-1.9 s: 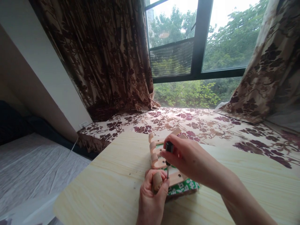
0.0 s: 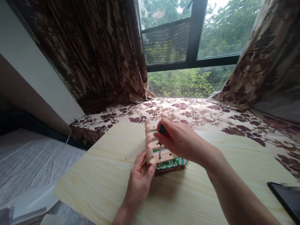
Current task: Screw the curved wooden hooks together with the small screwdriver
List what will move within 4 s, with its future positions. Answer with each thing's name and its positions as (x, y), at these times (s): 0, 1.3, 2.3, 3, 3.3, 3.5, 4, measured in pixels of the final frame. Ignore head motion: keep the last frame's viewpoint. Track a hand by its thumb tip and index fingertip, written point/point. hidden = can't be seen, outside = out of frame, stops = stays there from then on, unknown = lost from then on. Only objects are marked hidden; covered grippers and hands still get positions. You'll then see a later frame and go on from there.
small black-handled screwdriver: (161, 137) (157, 129) (157, 130) (159, 130) (161, 130) stops
curved wooden hook rack: (157, 148) (159, 142) (160, 143) (160, 143) (160, 143) (161, 144) (164, 141)
left hand: (155, 161)/(152, 148) (161, 164)/(161, 149) stops
right hand: (158, 134)/(162, 136) (153, 127)/(159, 129) (153, 129)/(158, 129) (155, 128)/(159, 128) (156, 128)/(162, 130) (156, 130)/(161, 132) (161, 133)/(162, 135)

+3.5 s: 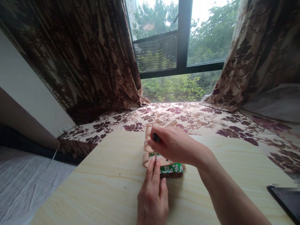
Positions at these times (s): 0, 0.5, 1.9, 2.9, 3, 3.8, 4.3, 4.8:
small black-handled screwdriver: (156, 142) (157, 141) (150, 145) (154, 146) (154, 145) (153, 144) (153, 144) (153, 139)
right hand: (151, 141)/(156, 142) (157, 143)/(157, 145) (151, 144)/(148, 147) (155, 148)/(154, 151) (155, 146)/(152, 150) (152, 143)/(151, 147) (151, 142)/(153, 141) (150, 139)/(155, 142)

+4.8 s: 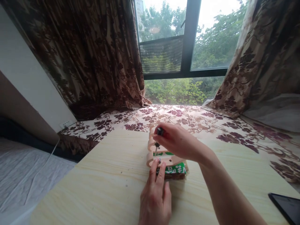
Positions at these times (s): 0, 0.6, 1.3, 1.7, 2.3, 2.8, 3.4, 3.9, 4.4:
right hand: (155, 139)/(160, 141) (161, 137)/(168, 139) (159, 140)/(165, 142) (154, 144)/(157, 145) (155, 139)/(159, 141) (154, 140)/(157, 141) (153, 141)/(157, 143) (153, 141)/(159, 143) (153, 140)/(162, 142)

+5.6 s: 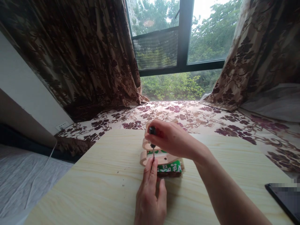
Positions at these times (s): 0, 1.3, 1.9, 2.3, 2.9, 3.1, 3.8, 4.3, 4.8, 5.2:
small black-handled screwdriver: (153, 138) (153, 143) (148, 144) (152, 143) (152, 141) (151, 141) (154, 139) stops
right hand: (148, 137)/(150, 137) (151, 142)/(152, 143) (147, 147)/(150, 147) (151, 142)/(151, 144) (147, 140)/(154, 141) (147, 141)/(156, 143) (147, 139)/(157, 139) (146, 138)/(155, 140) (145, 140)/(152, 142) (147, 138)/(155, 140)

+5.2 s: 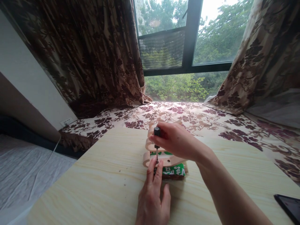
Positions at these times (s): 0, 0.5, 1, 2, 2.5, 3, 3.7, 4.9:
right hand: (152, 138)/(159, 141) (150, 138)/(156, 141) (151, 137)/(157, 140) (149, 137)/(156, 141) (149, 134)/(159, 139) (149, 144)/(155, 147) (151, 136)/(161, 137) (152, 140)/(160, 143)

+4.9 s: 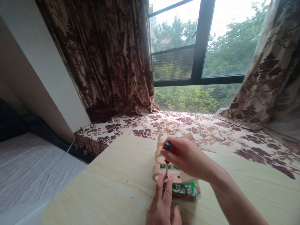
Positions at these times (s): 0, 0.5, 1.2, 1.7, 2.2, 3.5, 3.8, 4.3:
curved wooden hook rack: (167, 165) (167, 166) (168, 165) (168, 164) (168, 164) (175, 163) (174, 165) (167, 167)
left hand: (167, 207)/(170, 177) (167, 206)/(170, 176) (166, 204)/(170, 176) (167, 204)/(170, 176) (166, 204)/(170, 176) (168, 196)/(171, 177) (156, 176)/(145, 160) (167, 178)/(162, 168)
right hand: (163, 151)/(172, 156) (161, 152)/(169, 157) (163, 149)/(173, 152) (163, 151)/(170, 153) (162, 151)/(167, 157) (164, 148)/(173, 151) (163, 149)/(172, 152) (158, 156)/(167, 160)

